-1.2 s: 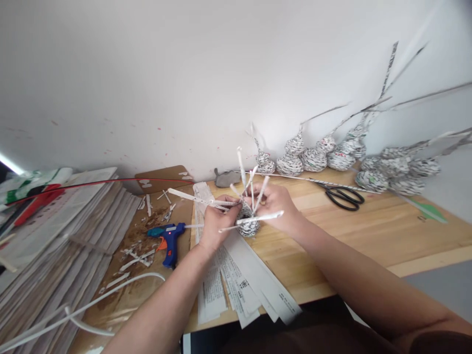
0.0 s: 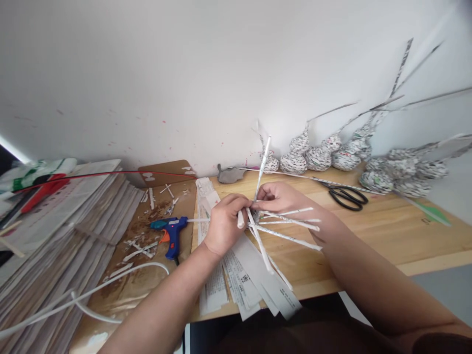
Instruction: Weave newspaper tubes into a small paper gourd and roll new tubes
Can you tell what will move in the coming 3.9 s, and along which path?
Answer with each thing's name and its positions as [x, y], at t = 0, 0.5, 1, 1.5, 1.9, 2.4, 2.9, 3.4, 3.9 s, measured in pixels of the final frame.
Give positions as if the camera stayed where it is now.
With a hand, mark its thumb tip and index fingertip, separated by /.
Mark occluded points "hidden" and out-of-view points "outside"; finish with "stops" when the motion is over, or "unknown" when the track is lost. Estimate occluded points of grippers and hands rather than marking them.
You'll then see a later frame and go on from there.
woven newspaper gourd with loose spokes: [252, 215] [254, 214] [252, 215] [252, 215] [252, 215] [249, 221] [249, 223] [245, 222] [246, 219]
left hand: [244, 207]/[254, 206] [248, 205]/[251, 201] [250, 202]/[250, 204] [248, 204]/[251, 206] [246, 205]/[250, 207] [245, 207]/[244, 214] [249, 206]/[251, 205] [245, 202]/[245, 199] [242, 200]/[242, 197]
right hand: [252, 207]/[259, 205] [255, 204]/[256, 203] [255, 206]/[257, 205] [256, 205]/[255, 204] [253, 202]/[251, 205] [246, 205]/[244, 209] [255, 206]/[259, 207] [253, 202]/[258, 196] [259, 193]/[255, 197]

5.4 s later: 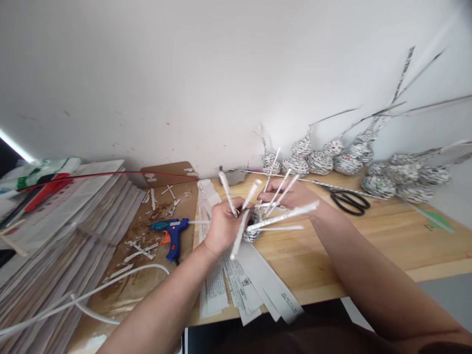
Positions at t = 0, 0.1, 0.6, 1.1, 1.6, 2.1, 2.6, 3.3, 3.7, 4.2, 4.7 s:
woven newspaper gourd with loose spokes: [252, 224] [254, 224] [256, 222] [251, 226] [251, 226] [252, 226] [252, 227] [252, 228] [251, 228] [246, 227] [246, 216]
left hand: [251, 208]/[253, 210] [250, 213]/[258, 215] [254, 213]/[259, 213] [256, 209]/[254, 205] [248, 208]/[253, 207] [253, 210]/[258, 211] [258, 209]/[258, 212] [258, 214]/[260, 215] [256, 212]/[255, 212] [252, 210]/[255, 206] [240, 198]/[241, 197]
right hand: [260, 200]/[262, 200] [259, 202]/[264, 203] [252, 197]/[258, 202] [252, 200]/[254, 201] [253, 213]/[258, 208] [259, 217]/[256, 210] [259, 218]/[257, 211] [255, 210]/[250, 207] [259, 195]/[255, 191] [257, 202]/[259, 206] [252, 202]/[253, 197]

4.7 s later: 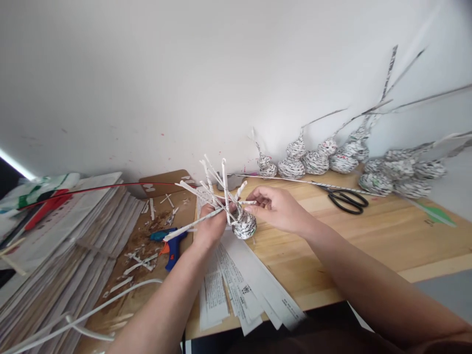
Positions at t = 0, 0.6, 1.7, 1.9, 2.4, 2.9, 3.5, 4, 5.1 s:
left hand: [236, 204]/[237, 203] [236, 203]/[237, 205] [234, 201]/[235, 199] [241, 203]/[240, 203] [237, 204]/[239, 202] [242, 205]/[241, 204] [238, 205]/[241, 201] [239, 203]/[242, 208] [245, 217]/[243, 201]
right hand: [247, 207]/[249, 202] [246, 204]/[246, 204] [244, 204]/[241, 198] [244, 203]/[244, 201] [246, 203]/[248, 202] [247, 205]/[250, 208] [241, 210]/[248, 209] [245, 211]/[243, 212] [252, 212]/[255, 217]

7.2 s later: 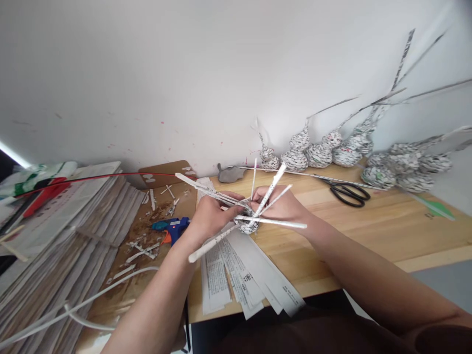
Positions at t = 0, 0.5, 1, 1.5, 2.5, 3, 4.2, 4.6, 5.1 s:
woven newspaper gourd with loose spokes: [248, 218] [248, 217] [249, 220] [252, 223] [250, 225] [247, 225] [247, 213] [246, 217] [243, 206]
left hand: [243, 207]/[242, 200] [237, 204]/[245, 201] [241, 206]/[248, 205] [244, 206]/[248, 208] [246, 210]/[250, 207] [246, 206]/[249, 199] [235, 195]/[236, 195] [234, 202]/[237, 204] [238, 194]/[241, 195]

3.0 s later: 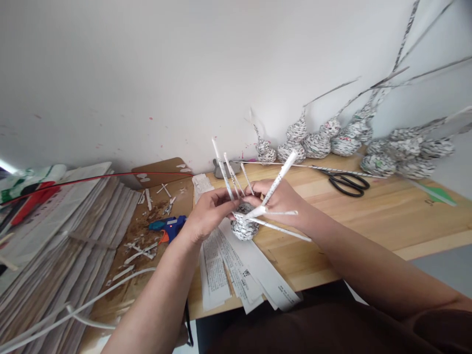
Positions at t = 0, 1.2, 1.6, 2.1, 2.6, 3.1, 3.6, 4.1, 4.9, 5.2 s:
woven newspaper gourd with loose spokes: [244, 221] [244, 208] [242, 213] [239, 201] [243, 202] [242, 200] [241, 197] [240, 199] [233, 201] [238, 207]
left hand: [242, 202]/[246, 194] [231, 191]/[233, 191] [230, 198]/[234, 199] [233, 189]/[237, 190] [233, 193]/[237, 191] [233, 190]/[234, 191] [226, 186]/[226, 186] [225, 190]/[229, 187] [216, 184]/[212, 185] [224, 191]/[221, 188]

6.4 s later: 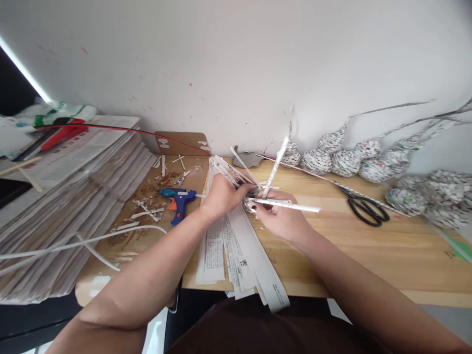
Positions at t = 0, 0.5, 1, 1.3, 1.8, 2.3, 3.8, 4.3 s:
woven newspaper gourd with loose spokes: [254, 200] [256, 202] [252, 203] [251, 204] [254, 200] [257, 204] [135, 215] [200, 203]
blue hot glue gun: [181, 201] [181, 201] [181, 201] [181, 201] [181, 201] [181, 201] hidden [265, 162]
left hand: [253, 184]/[256, 186] [251, 185]/[257, 185] [252, 188]/[253, 189] [253, 188]/[252, 187] [244, 178]/[242, 175] [250, 186]/[248, 183] [93, 187]/[105, 185] [184, 174]/[183, 169]
right hand: [250, 204]/[252, 208] [250, 202]/[252, 204] [246, 209]/[247, 204] [248, 210]/[241, 209] [280, 183]/[274, 178] [264, 190]/[260, 189] [171, 200]/[179, 206] [258, 170]/[249, 175]

